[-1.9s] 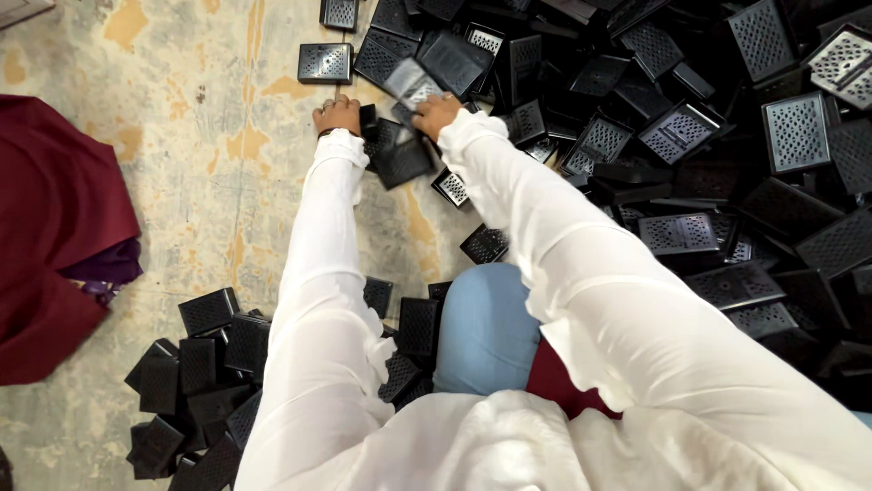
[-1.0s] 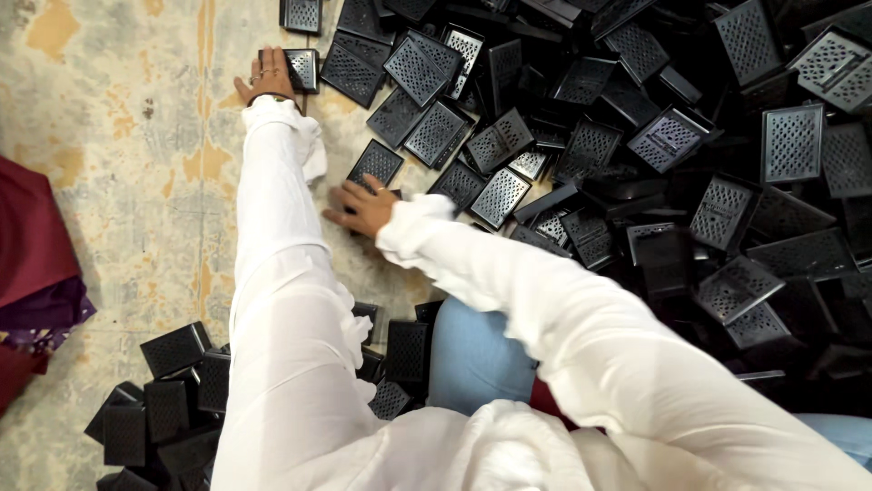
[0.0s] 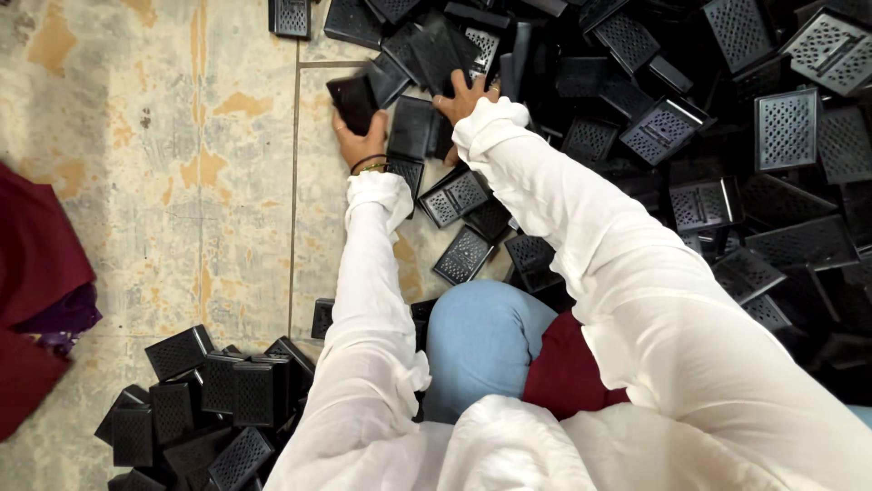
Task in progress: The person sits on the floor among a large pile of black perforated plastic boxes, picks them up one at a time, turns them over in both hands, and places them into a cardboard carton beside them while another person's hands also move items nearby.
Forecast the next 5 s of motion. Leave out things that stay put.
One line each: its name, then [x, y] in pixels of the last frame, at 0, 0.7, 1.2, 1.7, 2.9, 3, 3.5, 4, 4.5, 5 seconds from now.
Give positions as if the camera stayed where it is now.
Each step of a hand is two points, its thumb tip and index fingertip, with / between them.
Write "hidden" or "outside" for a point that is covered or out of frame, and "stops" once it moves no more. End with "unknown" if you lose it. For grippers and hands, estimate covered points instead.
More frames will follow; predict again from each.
black perforated plastic box: [353, 102] [532, 118] [764, 264] hidden hidden hidden hidden hidden hidden hidden
black perforated plastic box: hidden hidden hidden hidden hidden hidden hidden [472, 215] [599, 174] [691, 216]
left hand: [389, 107]/[339, 94] [546, 141]/[535, 110] [737, 300]/[737, 210] [417, 237]/[353, 183] [656, 203]/[670, 151] [686, 221]/[701, 166] [565, 240]/[545, 205] [449, 241]/[447, 226] [641, 173]/[621, 154] [668, 233]/[666, 222]
right hand: [455, 167]/[435, 102] [580, 163]/[568, 148] [788, 271]/[792, 251] [488, 159]/[463, 93] [683, 203]/[658, 149] [710, 212]/[688, 169] [669, 232]/[683, 202] [485, 239]/[469, 198] [650, 170]/[656, 141] [843, 250]/outside

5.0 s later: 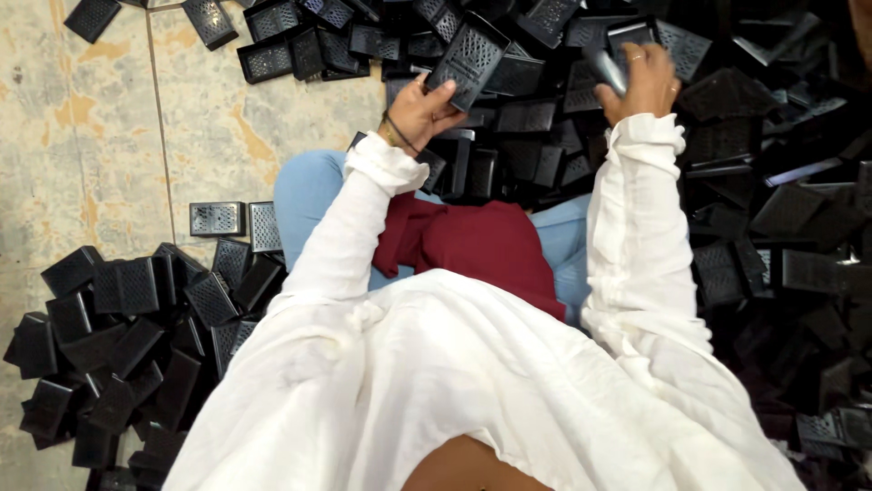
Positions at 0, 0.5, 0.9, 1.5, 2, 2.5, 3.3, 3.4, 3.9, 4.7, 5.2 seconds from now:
black perforated plastic box: [466, 64] [424, 147] [125, 442] hidden hidden hidden hidden hidden hidden hidden hidden
black perforated plastic box: hidden hidden hidden hidden [406, 155] [453, 148] [423, 163] [443, 180] [446, 186] [440, 174] [438, 177]
black perforated plastic box half: hidden hidden hidden hidden hidden hidden [505, 93] [497, 134] [472, 155] hidden hidden
left hand: [450, 80]/[456, 78] [382, 142]/[385, 126] [90, 470]/[75, 463] outside/[263, 485] [301, 352]/[294, 341] [473, 161]/[437, 88] [430, 111]/[449, 119] [455, 122]/[475, 129] [419, 127]/[459, 120] [398, 123]/[446, 117] [445, 150]/[448, 125]
right hand: [600, 80]/[624, 45] [470, 152]/[471, 122] [479, 165]/[480, 138] [434, 141]/[418, 109] [432, 167]/[412, 125] [468, 150]/[475, 130] [520, 100]/[515, 93] [528, 129]/[517, 118] [462, 187]/[483, 147] [449, 208]/[459, 170] [444, 216]/[453, 177]

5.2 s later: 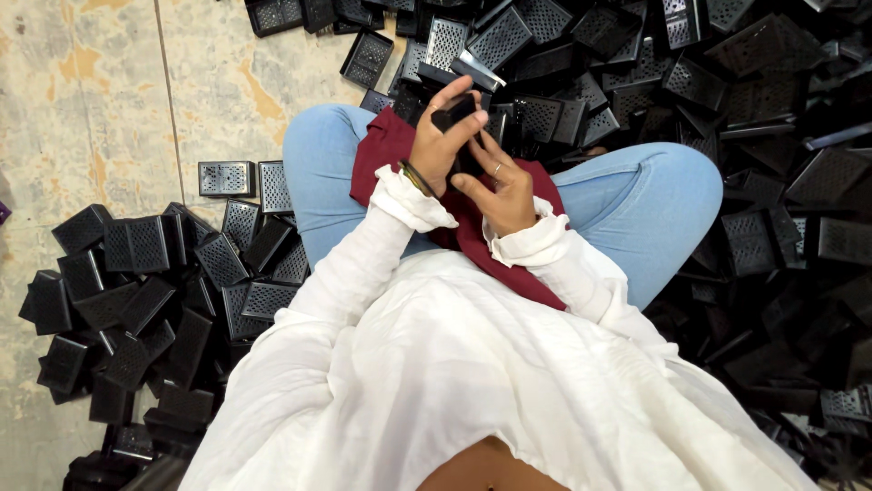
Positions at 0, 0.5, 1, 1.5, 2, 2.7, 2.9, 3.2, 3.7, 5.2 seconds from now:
black perforated plastic box: [461, 125] [457, 121] [213, 272] [249, 307] [249, 307] [249, 307] [249, 307] [249, 307] [249, 307] hidden
black perforated plastic box: hidden hidden [500, 32] [489, 85] [417, 86] [467, 94] [464, 115] [459, 117] [463, 123] [181, 247]
left hand: [464, 105]/[467, 80] [451, 110]/[461, 100] [232, 298]/[205, 302] [448, 93]/[443, 91] [427, 69]/[420, 64] [441, 67]/[472, 78] [462, 82]/[480, 70] [395, 67]/[452, 57] [437, 87]/[460, 66] [293, 155]/[276, 137]
right hand: [461, 177]/[471, 136] [487, 146]/[478, 138] [478, 80]/[483, 65] [490, 109]/[509, 89] [508, 142]/[510, 109] [486, 145]/[484, 106] [472, 144]/[487, 105] [465, 147]/[478, 105] [453, 158]/[467, 119] [447, 126]/[456, 119]

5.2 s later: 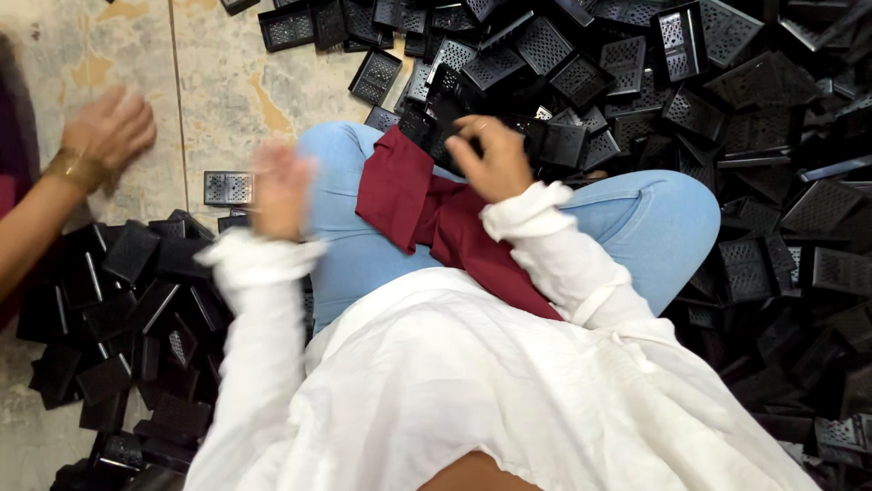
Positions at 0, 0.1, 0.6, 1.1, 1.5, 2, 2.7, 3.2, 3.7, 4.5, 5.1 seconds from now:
black perforated plastic box: [450, 136] [423, 131] [427, 132] [490, 119] [474, 126] [463, 123] [284, 175] [184, 280] hidden hidden hidden
black perforated plastic box: hidden hidden hidden hidden hidden hidden [454, 94] [452, 94] [447, 125] [432, 141] [457, 143]
left hand: [300, 168]/[284, 149] [383, 133]/[373, 110] [420, 88]/[426, 84] [474, 92]/[504, 87] [425, 74]/[482, 73] [460, 98]/[464, 68] [288, 196]/[288, 182] [217, 289]/[188, 276] [427, 86]/[437, 75] [422, 99]/[430, 104] [466, 102]/[474, 99]
right hand: [453, 146]/[463, 139] [431, 165]/[439, 158] [507, 21]/[502, 18] [491, 146]/[507, 114] [471, 160]/[487, 121] [481, 151]/[485, 119] [502, 125]/[516, 103] [475, 81]/[476, 68] [486, 124]/[492, 123] [536, 56]/[542, 51] [546, 76]/[555, 58]

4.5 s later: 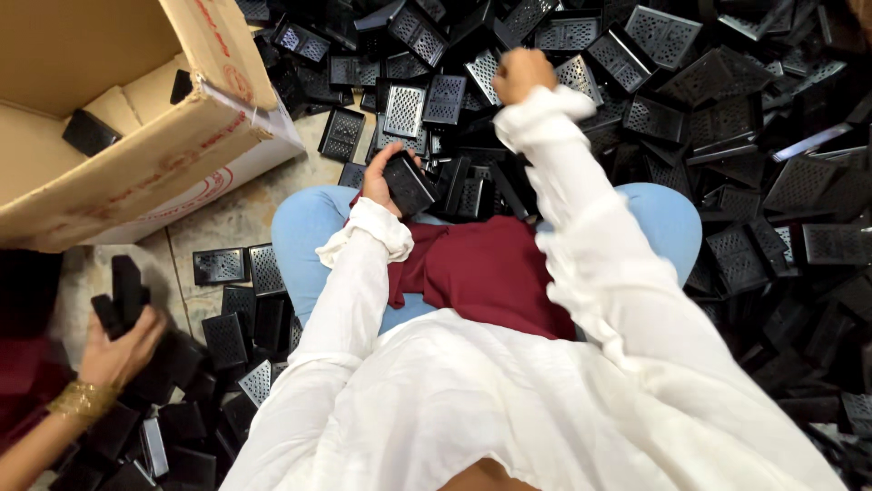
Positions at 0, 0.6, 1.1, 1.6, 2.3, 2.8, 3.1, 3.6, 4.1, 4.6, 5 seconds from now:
black perforated plastic box: [409, 181] [433, 180] [472, 167] [459, 166] [428, 170] [229, 361] hidden hidden hidden hidden hidden
black perforated plastic box half: hidden [510, 83] [491, 160] hidden hidden hidden hidden hidden hidden hidden hidden
black perforated plastic box: hidden hidden hidden hidden [530, 159] [522, 151] [528, 135] [420, 184] [407, 188] [419, 195] [468, 157]
black perforated plastic box half: hidden hidden hidden hidden hidden hidden hidden hidden [540, 90] [523, 130] [476, 156]
left hand: [391, 144]/[400, 147] [433, 141]/[441, 136] [429, 133]/[468, 131] [454, 149]/[458, 124] [428, 205]/[419, 196] [222, 366]/[205, 379] [299, 231]/[292, 216] [398, 147]/[405, 134] [371, 155]/[393, 151] [422, 160]/[424, 153] [453, 128]/[457, 138]
right hand: [492, 84]/[498, 78] [505, 104]/[510, 86] [478, 190]/[496, 149] [457, 209]/[473, 164] [471, 194]/[466, 180] [528, 166]/[538, 135] [533, 154]/[542, 134] [571, 135]/[586, 108] [559, 134]/[570, 88] [532, 125]/[534, 97] [462, 173]/[490, 140]

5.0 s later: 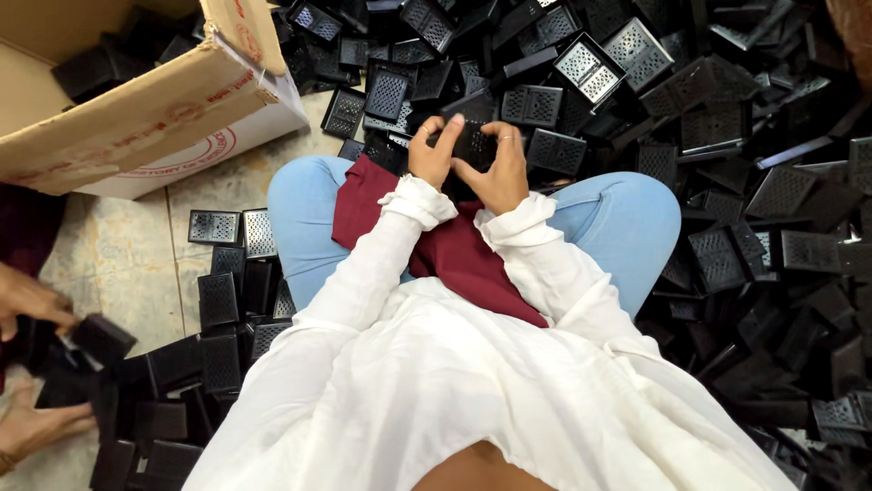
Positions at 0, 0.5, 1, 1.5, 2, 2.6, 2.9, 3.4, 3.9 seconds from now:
black perforated plastic box: [466, 142] [444, 149] [437, 147] [458, 133] [461, 128] [439, 144] [444, 140] [441, 144] [433, 141]
left hand: [454, 115]/[458, 126] [394, 109]/[444, 109] [441, 131]/[452, 130] [468, 176]/[446, 133] [454, 164]/[449, 148] [401, 103]/[430, 95] [395, 106]/[414, 89] [402, 115]/[434, 105] [445, 133]/[433, 110]
right hand: [459, 159]/[489, 128] [445, 187]/[456, 155] [450, 181]/[458, 149] [482, 149]/[484, 139] [474, 149]/[482, 145] [455, 163]/[458, 147] [453, 182]/[470, 141] [443, 185]/[454, 152] [436, 194]/[447, 157]

